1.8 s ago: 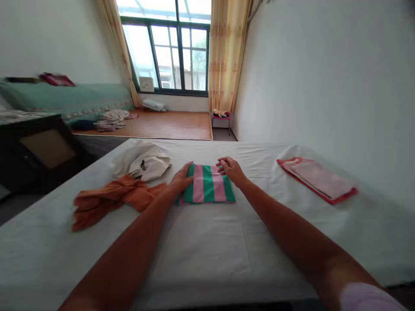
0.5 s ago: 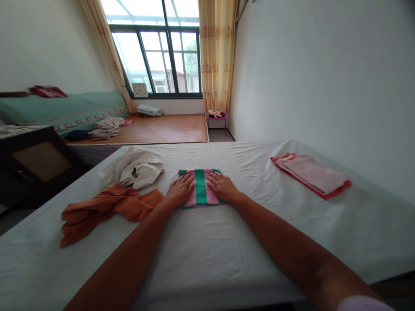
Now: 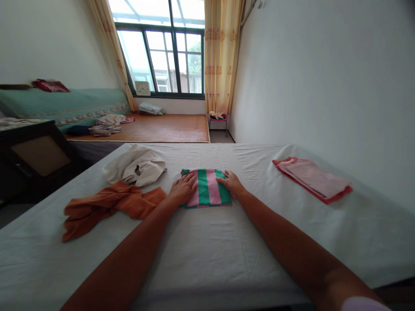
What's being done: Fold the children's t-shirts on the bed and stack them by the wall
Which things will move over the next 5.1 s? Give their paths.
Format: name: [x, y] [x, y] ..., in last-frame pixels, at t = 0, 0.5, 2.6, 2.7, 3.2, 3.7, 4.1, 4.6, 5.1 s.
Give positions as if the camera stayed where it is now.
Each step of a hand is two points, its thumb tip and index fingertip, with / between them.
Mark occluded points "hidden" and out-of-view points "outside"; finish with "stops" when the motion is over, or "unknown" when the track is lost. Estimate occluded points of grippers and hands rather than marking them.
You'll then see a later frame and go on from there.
green and pink striped t-shirt: [207, 187] [205, 187] [317, 176] stops
orange cartoon t-shirt: [113, 204] [113, 204] hidden [125, 202] [213, 172] [216, 187] [221, 183] [220, 182] [219, 174]
right hand: [216, 178]/[222, 169] [213, 178]/[212, 179] [228, 191]/[220, 187] [229, 191]/[221, 187] [243, 173]/[238, 173] [238, 179]/[238, 168] [242, 179]/[239, 168] [243, 179]/[237, 173] [256, 170]/[256, 167]

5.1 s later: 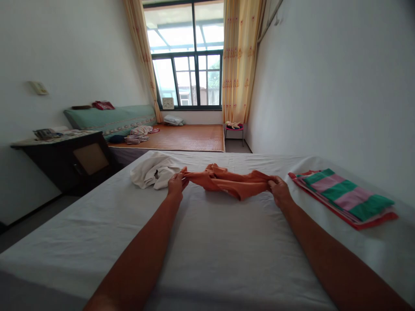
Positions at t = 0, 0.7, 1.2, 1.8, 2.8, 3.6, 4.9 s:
orange cartoon t-shirt: [228, 182] [222, 205] [223, 206] [238, 194] [229, 206] [225, 193] [227, 183]
left hand: [185, 172]/[186, 172] [181, 172]/[183, 174] [191, 179]/[191, 173] [220, 187]/[222, 181] [196, 179]/[195, 177] [197, 163]/[200, 158] [194, 178]/[193, 176]
right hand: [267, 181]/[267, 178] [252, 194]/[251, 200] [237, 174]/[239, 169] [281, 178]/[281, 179] [257, 183]/[258, 179] [252, 162]/[251, 157] [266, 179]/[266, 181]

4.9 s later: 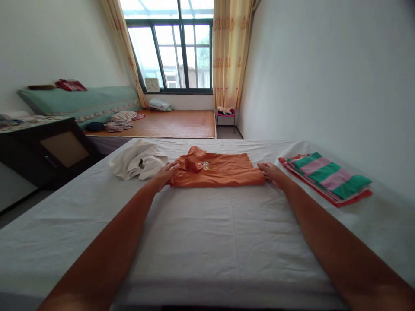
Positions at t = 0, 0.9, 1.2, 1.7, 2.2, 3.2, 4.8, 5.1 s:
orange cartoon t-shirt: [217, 170] [216, 174] [216, 174] [215, 172] [215, 171] [212, 172] [210, 179] [215, 179]
left hand: [182, 166]/[181, 164] [170, 189]/[176, 187] [182, 177]/[183, 176] [177, 178]/[185, 173] [195, 182]/[199, 176] [194, 183]/[193, 173] [178, 166]/[176, 158] [181, 170]/[180, 157]
right hand: [257, 164]/[257, 166] [256, 181]/[252, 180] [257, 174]/[255, 175] [247, 176]/[246, 173] [246, 176]/[239, 171] [227, 173]/[224, 166] [232, 157]/[223, 153] [246, 163]/[240, 162]

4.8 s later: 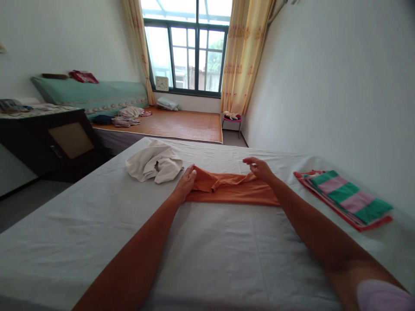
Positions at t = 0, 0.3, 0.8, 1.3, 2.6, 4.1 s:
left hand: [197, 172]/[195, 163] [201, 177]/[199, 163] [200, 189]/[201, 187] [197, 174]/[197, 170] [213, 186]/[212, 178] [216, 192]/[221, 188]
right hand: [251, 167]/[241, 162] [263, 174]/[255, 172] [281, 182]/[271, 179] [242, 187]/[239, 184] [237, 177]/[237, 176] [258, 180]/[254, 178]

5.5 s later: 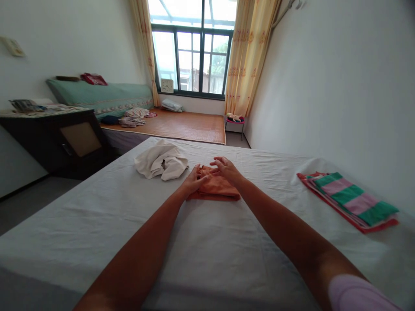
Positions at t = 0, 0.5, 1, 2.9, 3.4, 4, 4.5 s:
orange cartoon t-shirt: [215, 185] [216, 183] [215, 184] [373, 194] [367, 196] stops
white printed t-shirt: [161, 161] [161, 161] [161, 161] [161, 161] [162, 160] [196, 174] [231, 173]
right hand: [215, 160]/[214, 159] [225, 166]/[220, 166] [220, 183]/[218, 175] [345, 195]/[353, 188] [246, 188]/[240, 181] [242, 184]/[236, 179] [274, 168]/[273, 166]

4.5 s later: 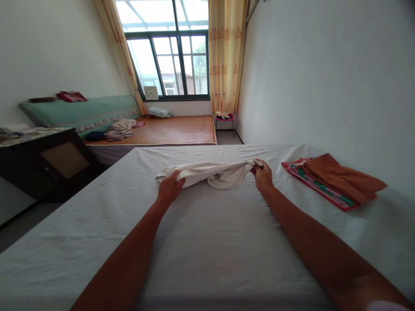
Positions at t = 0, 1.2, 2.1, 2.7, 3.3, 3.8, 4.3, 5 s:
white printed t-shirt: [213, 174] [218, 195] [218, 182] [219, 189] [216, 197] [213, 192] [205, 203] [200, 189]
left hand: [183, 179]/[183, 177] [188, 212]/[197, 195] [171, 169]/[173, 164] [170, 196]/[173, 200] [199, 187]/[202, 180] [176, 184]/[182, 183] [182, 187]/[181, 179] [173, 176]/[175, 174]
right hand: [254, 163]/[254, 160] [241, 180]/[241, 185] [234, 172]/[230, 167] [267, 186]/[265, 190] [259, 182]/[253, 176] [264, 161]/[262, 159] [224, 181]/[218, 182] [221, 170]/[226, 172]

